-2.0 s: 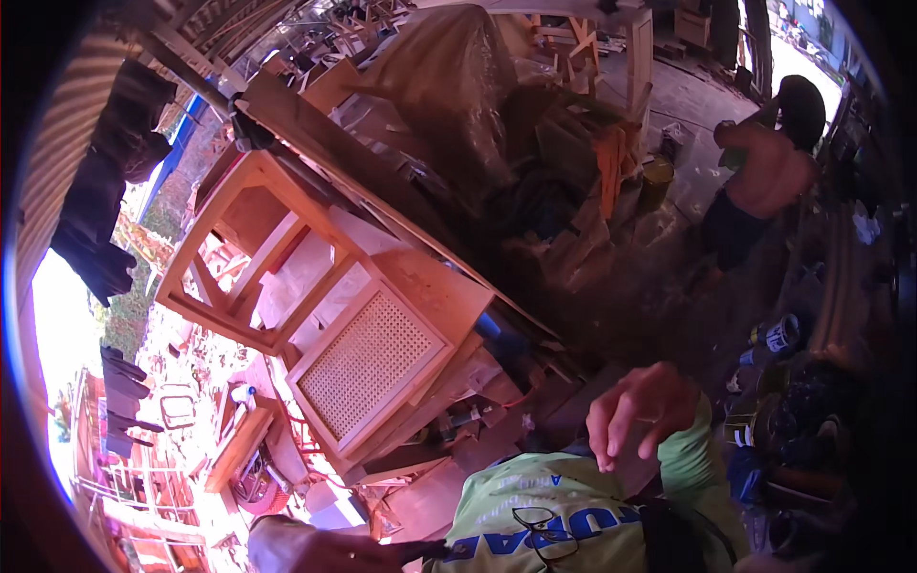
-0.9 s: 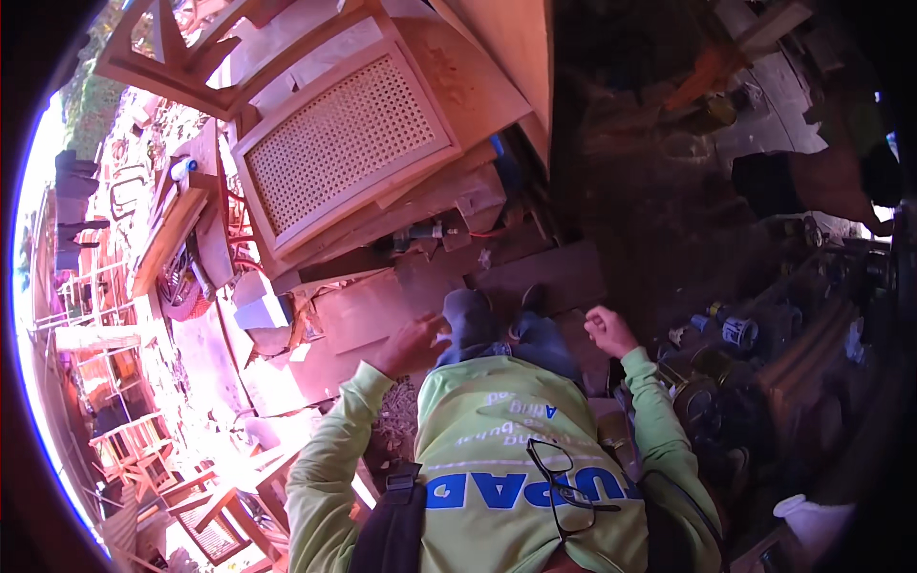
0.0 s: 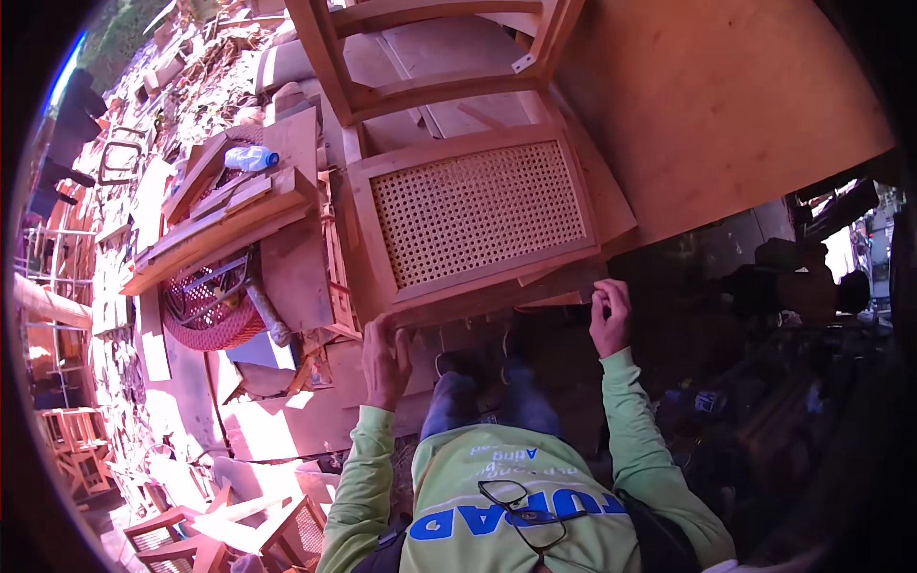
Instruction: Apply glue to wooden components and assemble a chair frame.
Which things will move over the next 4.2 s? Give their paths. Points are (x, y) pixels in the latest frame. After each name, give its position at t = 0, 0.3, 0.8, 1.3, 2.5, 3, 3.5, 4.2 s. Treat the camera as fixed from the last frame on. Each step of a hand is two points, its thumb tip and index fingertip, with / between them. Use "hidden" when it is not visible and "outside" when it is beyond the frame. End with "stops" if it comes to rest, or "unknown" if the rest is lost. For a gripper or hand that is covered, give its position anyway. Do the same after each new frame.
dark-framed eyeglasses: (521, 514) (521, 514) (521, 514) (521, 514) (654, 361) (528, 254) (503, 312) (479, 295)
left hand: (404, 334)/(397, 321) (390, 287)/(376, 272) (422, 289)/(416, 281) (461, 331)/(464, 306) (645, 397)/(662, 377) (499, 281)/(538, 294) (482, 337)/(511, 332) (438, 347)/(438, 340)
right hand: (597, 296)/(598, 284) (605, 233)/(609, 227) (622, 208)/(617, 202) (636, 326)/(596, 310) (685, 217)/(647, 204) (624, 239)/(593, 148) (511, 307)/(497, 301) (484, 248)/(481, 246)

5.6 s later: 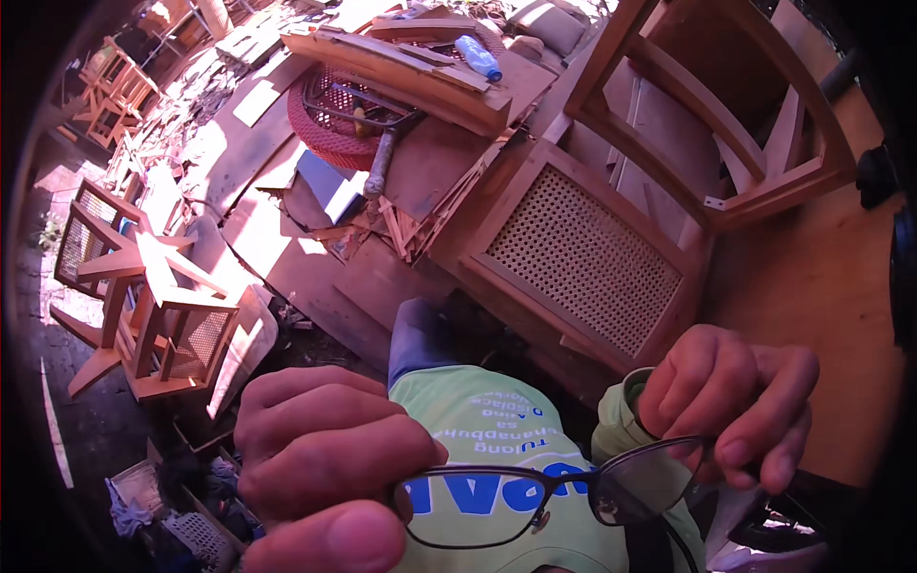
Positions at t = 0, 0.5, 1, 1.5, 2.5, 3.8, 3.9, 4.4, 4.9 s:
dark-framed eyeglasses: (562, 487) hidden hidden hidden hidden (775, 148) (795, 144) (850, 219) (660, 264)
right hand: (729, 495)/(753, 483) (772, 508)/(789, 500) (778, 524)/(799, 512) (787, 507)/(807, 490) (791, 500)/(814, 490) (827, 181)/(834, 176) (833, 179)/(847, 174) (862, 261)/(876, 258) (702, 284)/(710, 264)

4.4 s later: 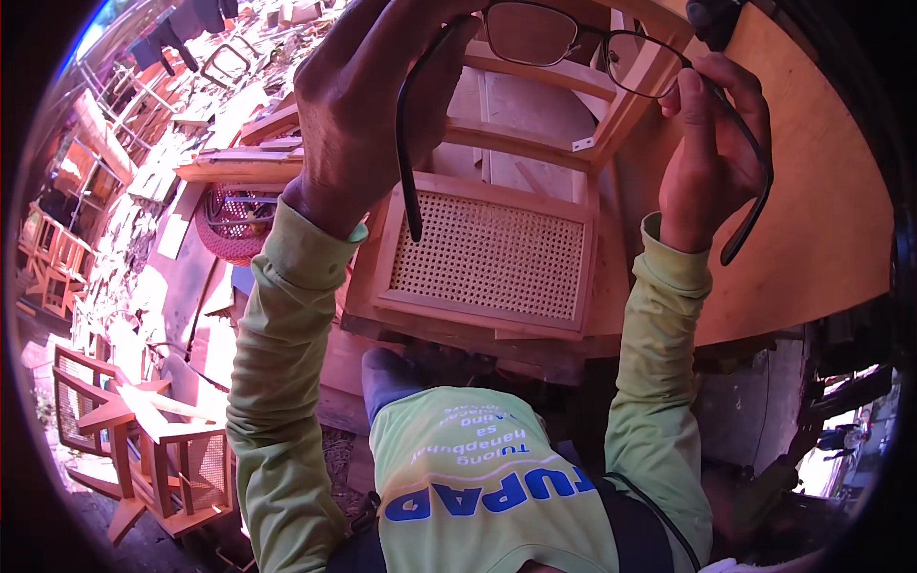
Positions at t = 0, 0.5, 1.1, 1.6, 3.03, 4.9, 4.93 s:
dark-framed eyeglasses: (590, 43) (507, 215) (404, 368) (347, 377) (351, 382) hidden hidden
left hand: (470, 18)/(450, 9) (445, 203)/(450, 189) (360, 357)/(366, 356) (321, 396)/(330, 403) (306, 388)/(307, 372) (373, 346)/(386, 322) (369, 345)/(382, 322)
right hand: (688, 78)/(701, 63) (572, 213)/(571, 193) (419, 380)/(416, 375) (399, 393)/(395, 394) (378, 357)/(363, 366) (395, 350)/(382, 345) (401, 352)/(388, 347)

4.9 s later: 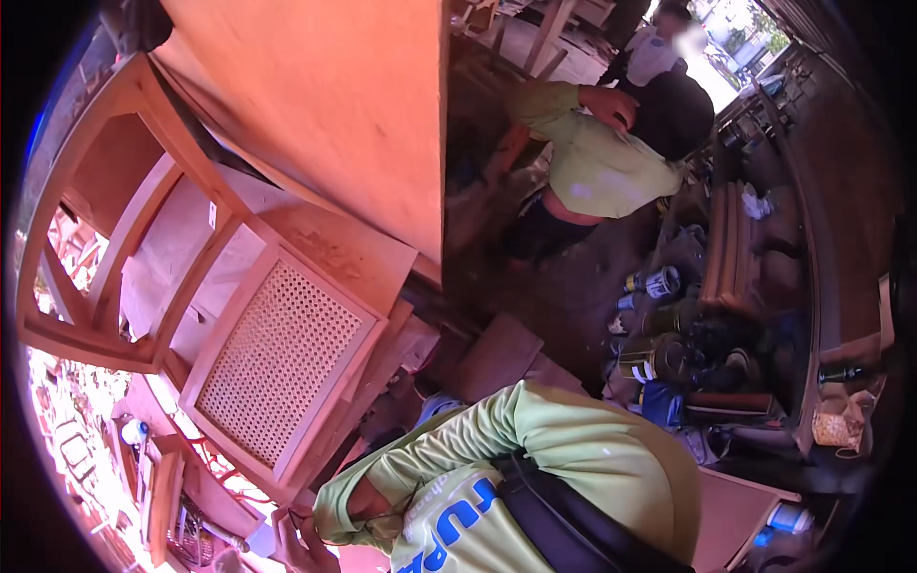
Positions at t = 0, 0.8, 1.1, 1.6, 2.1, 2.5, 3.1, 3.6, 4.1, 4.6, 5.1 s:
dark-framed eyeglasses: hidden hidden (363, 526) (350, 527) (360, 518) (360, 517) (363, 520) (364, 517) (365, 514) (349, 510) (352, 511)
left hand: (314, 524)/(295, 508) (309, 522)/(307, 511) (316, 520)/(312, 508) (313, 516)/(310, 507) (310, 508)/(306, 503) (307, 504)/(308, 500) (298, 502)/(301, 500) (307, 501)/(306, 493) (306, 504)/(305, 491) (292, 503)/(279, 486) (288, 498)/(286, 483)
right hand: (324, 509)/(317, 516) (338, 513)/(326, 520) (325, 519)/(315, 525) (318, 525)/(316, 525) (340, 514)/(339, 517) (339, 521)/(340, 524) (346, 524)/(345, 530) (326, 519)/(330, 521) (322, 520)/(323, 520) (320, 505)/(319, 505) (323, 511)/(325, 510)

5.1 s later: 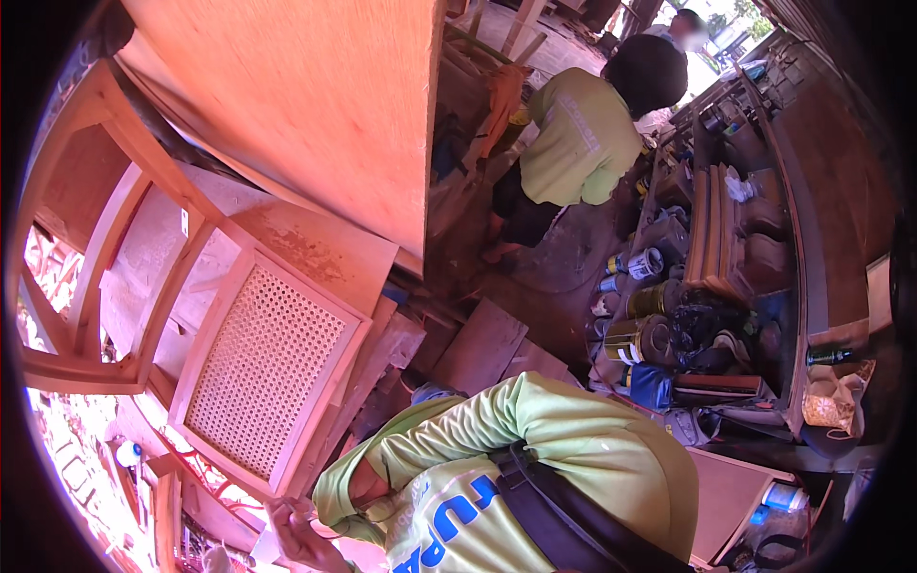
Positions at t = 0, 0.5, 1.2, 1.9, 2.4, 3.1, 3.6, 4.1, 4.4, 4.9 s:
dark-framed eyeglasses: (352, 519) (364, 515) (363, 516) (360, 510) (357, 508) (356, 514) (338, 520) (345, 535) stops
left hand: (288, 511)/(284, 496) (310, 508)/(313, 509) (309, 516)/(304, 495) (313, 512)/(312, 490) (311, 506)/(310, 486) (317, 507)/(322, 513) (294, 520)/(275, 504) (330, 545)/(330, 539) (304, 531)/(306, 522) (309, 537)/(316, 535)
right hand: (324, 520)/(325, 520) (331, 527)/(333, 526) (339, 530)/(344, 528) (346, 530)/(352, 526) (354, 530)/(361, 524) (365, 528)/(371, 521) (370, 526)/(376, 517) (374, 537)/(389, 523) (360, 533)/(377, 533) (371, 542)/(381, 538)

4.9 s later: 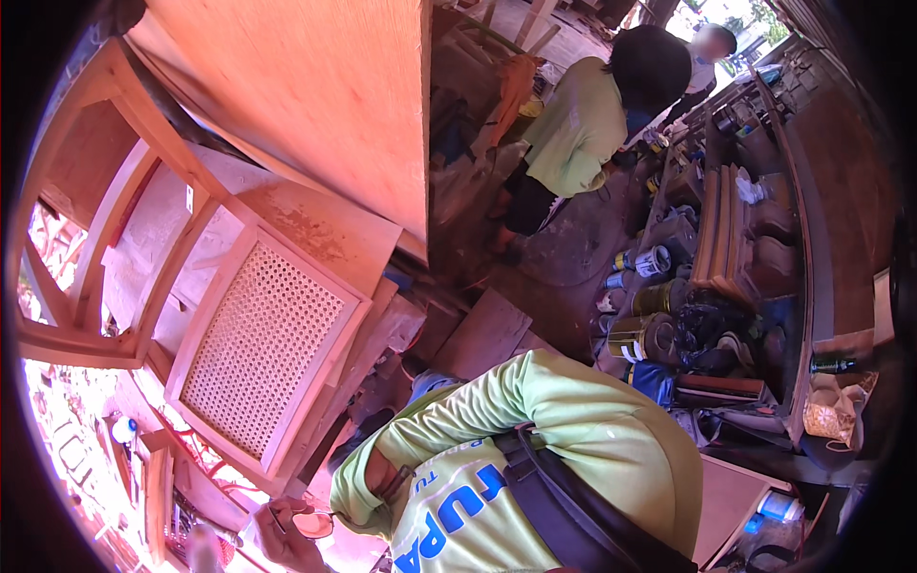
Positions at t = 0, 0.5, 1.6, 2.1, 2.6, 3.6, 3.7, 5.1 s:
dark-framed eyeglasses: (334, 519) (329, 519) (332, 511) (311, 515) (264, 510) (276, 496) (272, 550) hidden
left hand: (296, 516)/(303, 514) (312, 518)/(299, 497) (268, 505)/(278, 501) (269, 505)/(269, 494) (224, 479)/(226, 476) (229, 525)/(223, 520) outside unknown
right hand: (358, 526)/(369, 523) (382, 518)/(369, 524) (364, 519)/(374, 517) (350, 507)/(359, 515) (343, 465)/(340, 476) (296, 431)/(288, 432) (295, 469)/(273, 457) (468, 553)/(379, 561)

